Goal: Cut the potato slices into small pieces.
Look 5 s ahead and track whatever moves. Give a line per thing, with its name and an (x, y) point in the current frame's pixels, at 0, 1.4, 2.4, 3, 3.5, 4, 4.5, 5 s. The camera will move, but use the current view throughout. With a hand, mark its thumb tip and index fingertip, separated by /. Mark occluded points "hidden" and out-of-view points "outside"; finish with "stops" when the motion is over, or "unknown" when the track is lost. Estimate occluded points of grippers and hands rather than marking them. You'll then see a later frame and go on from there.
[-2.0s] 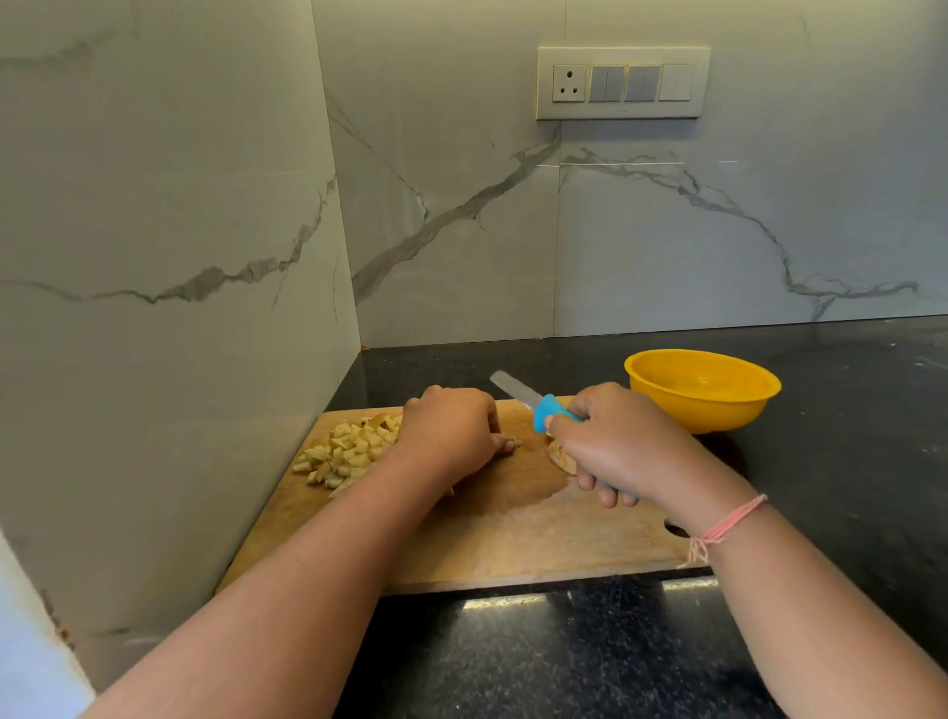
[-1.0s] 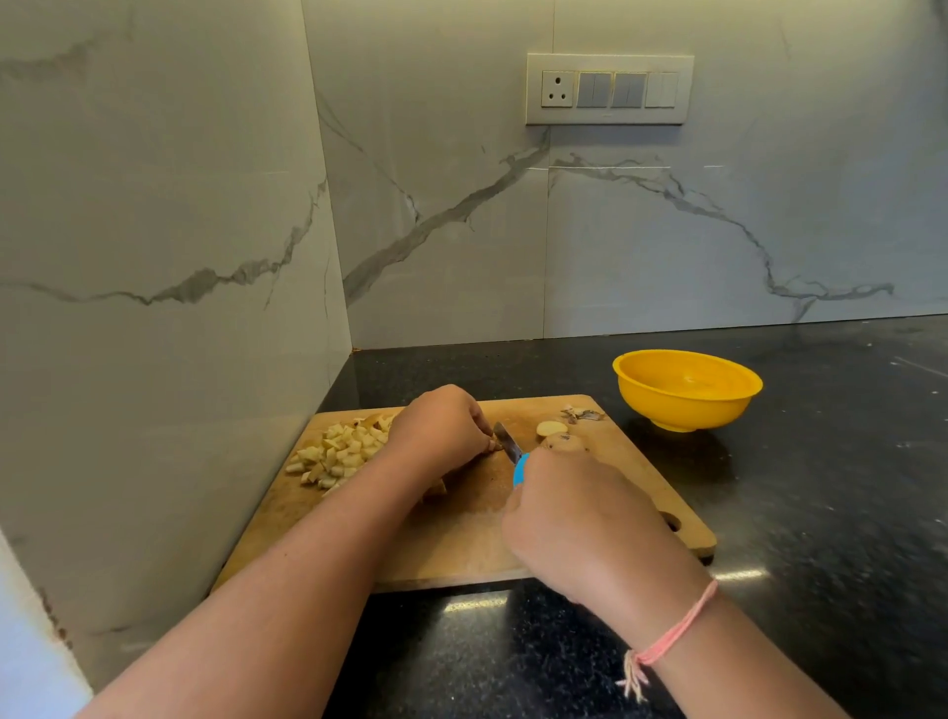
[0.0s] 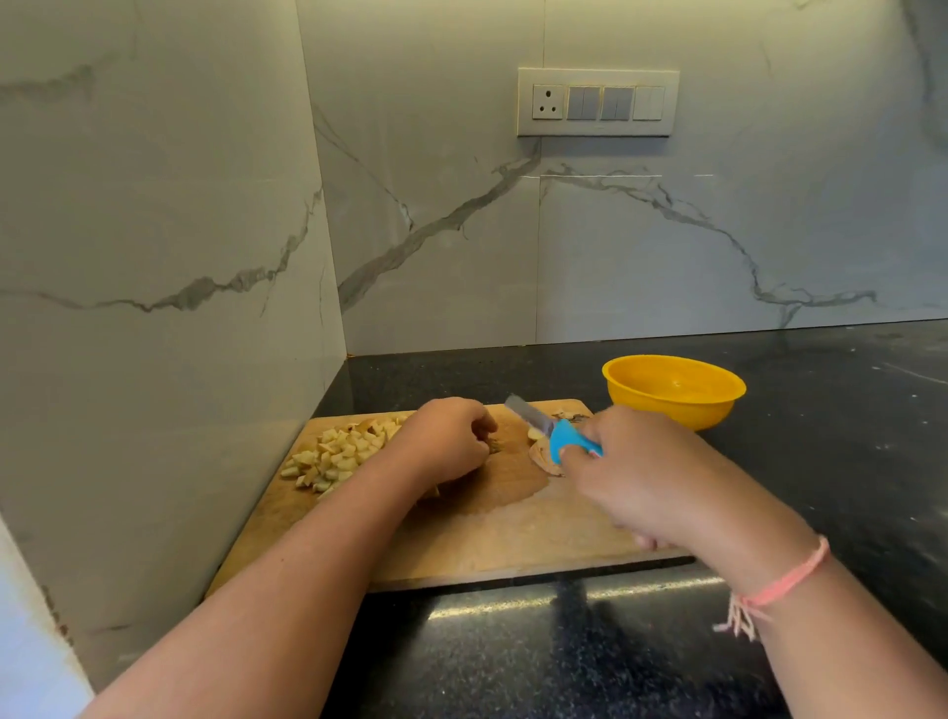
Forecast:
blue-handled knife: (566, 439) (565, 384) (565, 383) (566, 381) (569, 378) (569, 383) (550, 407) (548, 411)
bunch of small potato strips: (492, 442) (473, 436) (438, 418) hidden hidden hidden hidden hidden
rounded skin-covered potato slice: (545, 455) (545, 455) (545, 455) (563, 454) (564, 456) (566, 488) (505, 468) (502, 457)
thick oval potato slice: hidden (571, 465) (571, 465) (571, 465) (571, 465) (579, 456) (561, 455) (555, 453)
left hand: (480, 439)/(497, 419) (473, 432)/(479, 419) (446, 408)/(431, 417) (546, 458)/(564, 421) (550, 458)/(564, 436) (557, 463)/(568, 455) (526, 474)/(502, 461) (510, 465)/(498, 442)
right hand: (563, 441)/(560, 437) (565, 385)/(566, 388) (567, 386)/(567, 393) (569, 382)/(570, 389) (571, 379)/(571, 385) (571, 383)/(572, 390) (553, 402)/(551, 411) (552, 410)/(549, 408)

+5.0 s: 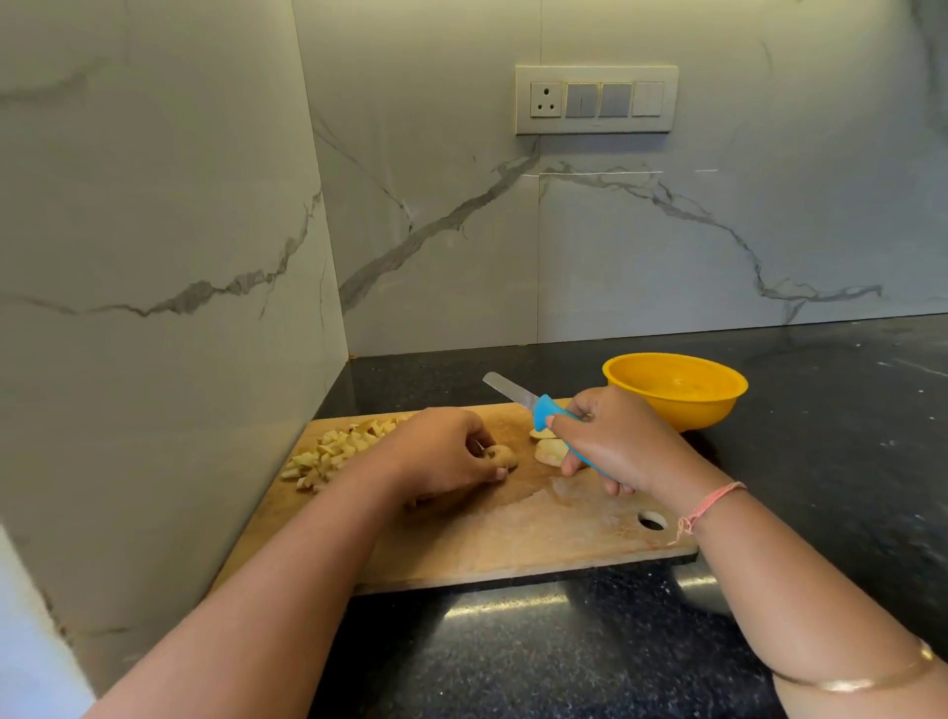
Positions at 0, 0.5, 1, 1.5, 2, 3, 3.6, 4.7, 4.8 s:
blue-handled knife: (547, 411) (542, 442) (545, 466) (533, 467) (568, 487) (524, 469) (575, 489) (520, 477) (525, 483)
left hand: (508, 465)/(498, 442) (509, 462)/(504, 440) (506, 458)/(493, 431) (508, 454)/(493, 433) (491, 450)/(490, 431) (500, 452)/(488, 449) (495, 453)/(490, 441) (487, 452)/(475, 401) (483, 451)/(474, 400)
right hand: (550, 409)/(548, 407) (545, 441)/(536, 433) (538, 459)/(538, 434) (525, 473)/(526, 457) (558, 481)/(549, 441) (517, 479)/(514, 458) (561, 480)/(552, 442) (509, 483)/(511, 473) (514, 494)/(512, 476)

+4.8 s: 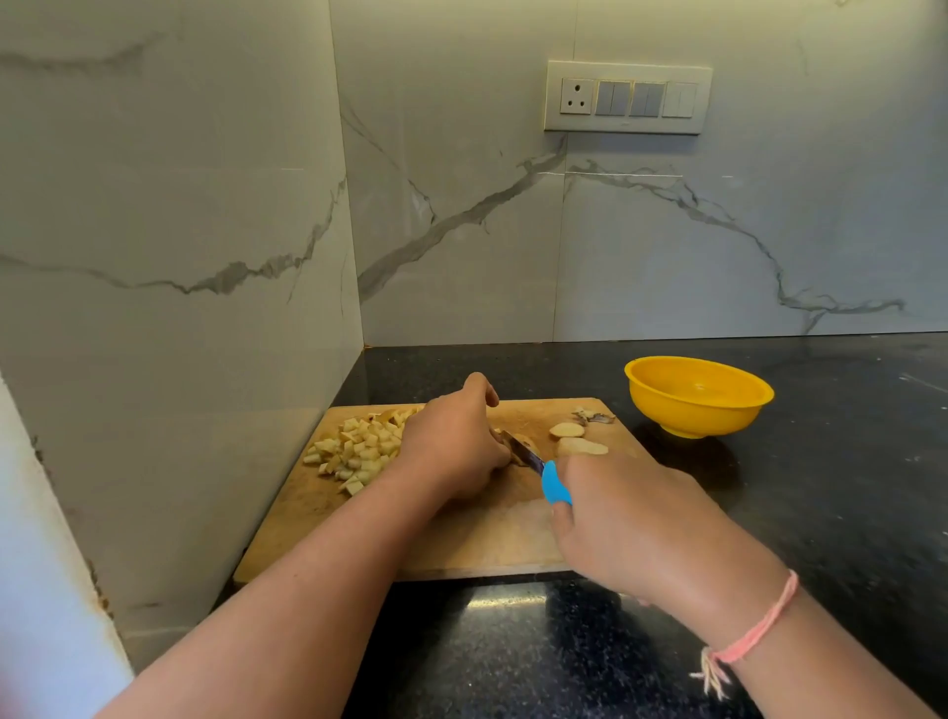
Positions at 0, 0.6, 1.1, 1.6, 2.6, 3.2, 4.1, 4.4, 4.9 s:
blue-handled knife: (552, 480) (600, 514) (623, 485) (581, 471) (558, 456) (606, 504) (556, 460) (587, 498) (569, 478)
left hand: (505, 446)/(496, 395) (510, 452)/(531, 400) (512, 447)/(527, 424) (520, 444)/(520, 415) (524, 438)/(530, 428) (526, 438)/(526, 426) (524, 438)/(522, 430) (522, 437)/(516, 429) (514, 441)/(507, 416)
right hand: (543, 491)/(538, 473) (602, 523)/(591, 491) (628, 488)/(609, 458) (571, 471)/(572, 451) (561, 467)/(560, 460) (604, 514)/(601, 484) (556, 473)/(559, 469) (586, 514)/(580, 482) (559, 482)/(561, 472)

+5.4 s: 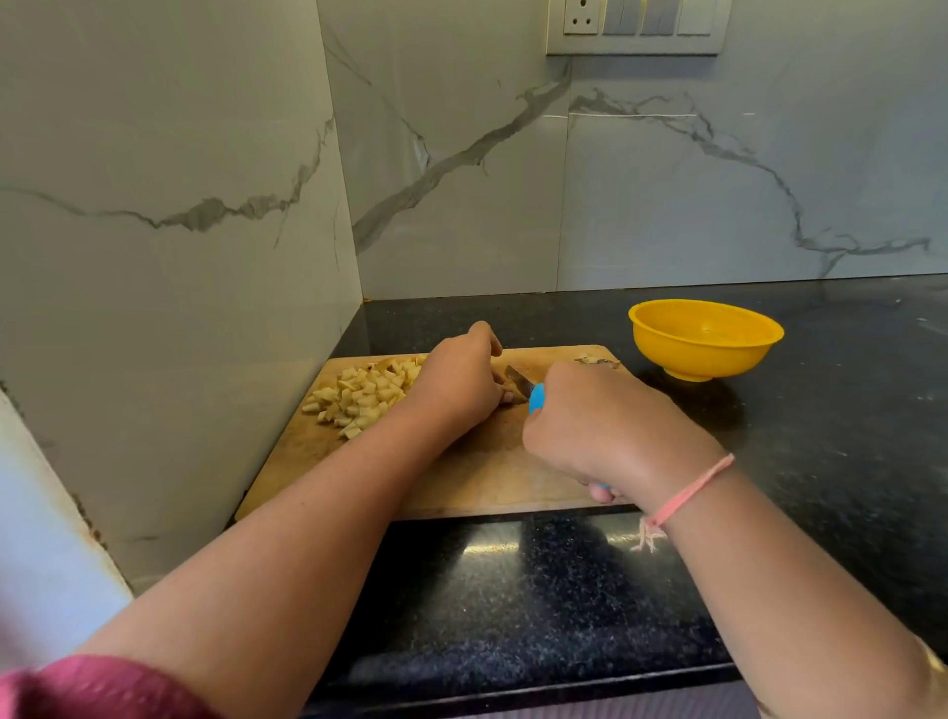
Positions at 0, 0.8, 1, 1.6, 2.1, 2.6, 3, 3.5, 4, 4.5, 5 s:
blue-handled knife: (538, 397) (570, 417) (549, 406) (522, 394) (554, 430) (594, 347) (549, 320) (567, 314) stops
rounded skin-covered potato slice: (508, 391) (515, 390) (513, 390) (511, 386) (525, 388) (523, 389) (521, 388) (531, 389) (531, 389) (545, 391) (465, 359)
left hand: (509, 383)/(500, 345) (503, 383)/(488, 335) (499, 382)/(487, 333) (501, 382)/(489, 337) (492, 380)/(488, 334) (516, 392)/(531, 345) (503, 383)/(514, 371) (464, 338)/(460, 341) (463, 351)/(454, 354) (545, 390)/(549, 379) (462, 347)/(481, 343)
right hand: (531, 410)/(544, 409) (559, 426)/(555, 399) (536, 407)/(541, 386) (523, 409)/(538, 413) (549, 448)/(547, 418) (599, 357)/(583, 345) (553, 320)/(547, 326) (568, 314)/(569, 330) (565, 321)/(564, 325) (566, 315)/(568, 327) (566, 318)/(568, 332)

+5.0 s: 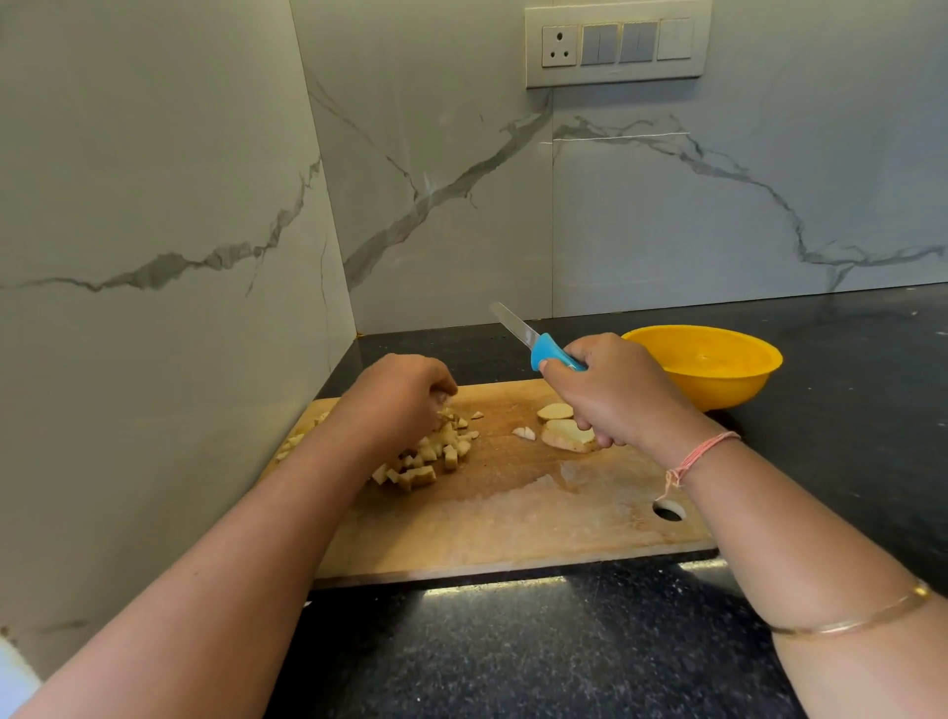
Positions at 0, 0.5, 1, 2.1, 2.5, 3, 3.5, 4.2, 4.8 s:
blue-handled knife: (545, 350) (547, 350) (546, 349) (557, 339) (566, 327) (571, 327) (569, 330) (567, 331) (545, 390)
small thin potato slice: (555, 411) (555, 411) (555, 411) (555, 411) (555, 411) (553, 400) (548, 397) (495, 417) (504, 431)
left hand: (441, 387)/(462, 381) (536, 417)/(530, 425) (435, 418)/(448, 399) (446, 392)/(429, 402) (516, 393)/(522, 374) (534, 393)/(552, 377) (538, 395)/(563, 361) (493, 398)/(490, 382) (511, 419)/(480, 413)
right hand: (545, 354)/(550, 368) (546, 353)/(550, 367) (546, 350)/(551, 366) (557, 338)/(564, 356) (570, 328)/(573, 352) (571, 327)/(579, 347) (570, 331)/(578, 349) (569, 334)/(577, 353) (541, 385)/(541, 359)

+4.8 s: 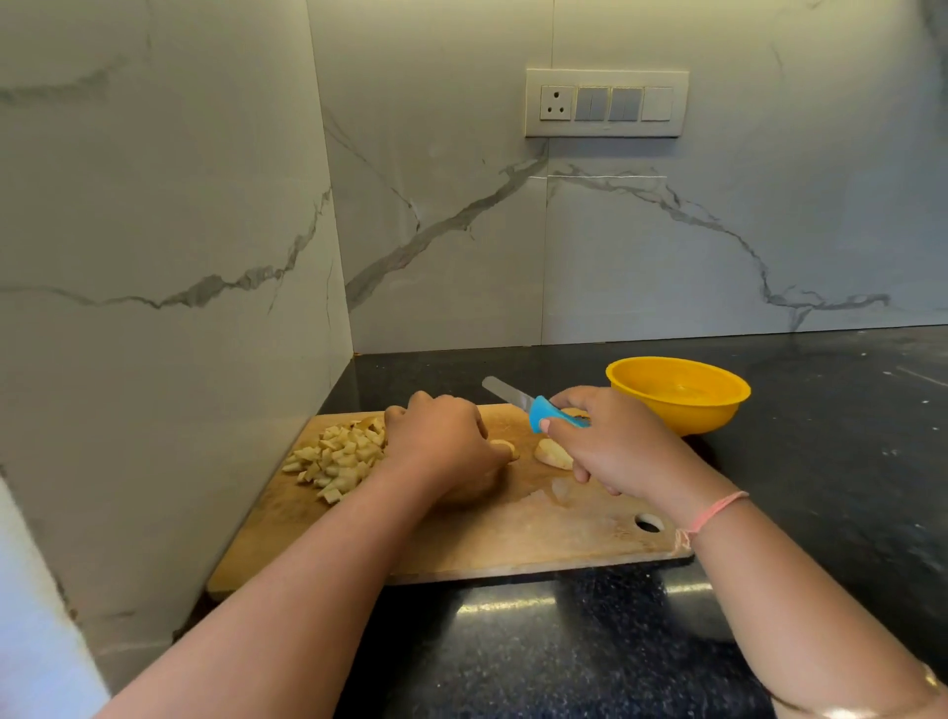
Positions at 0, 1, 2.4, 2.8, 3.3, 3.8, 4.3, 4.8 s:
blue-handled knife: (544, 412) (546, 467) (574, 492) (528, 374) (517, 390) (502, 394) (513, 393) (533, 437)
left hand: (510, 438)/(480, 432) (496, 440)/(482, 433) (485, 438)/(478, 440) (491, 441)/(511, 415) (496, 436)/(501, 419) (481, 440)/(488, 406) (489, 440)/(487, 416) (491, 437)/(486, 437)
right hand: (541, 407)/(540, 383) (544, 469)/(543, 453) (564, 490)/(555, 456) (527, 374)/(533, 397) (518, 391)/(524, 408) (503, 395)/(515, 410) (515, 390)/(518, 410) (528, 429)/(531, 418)

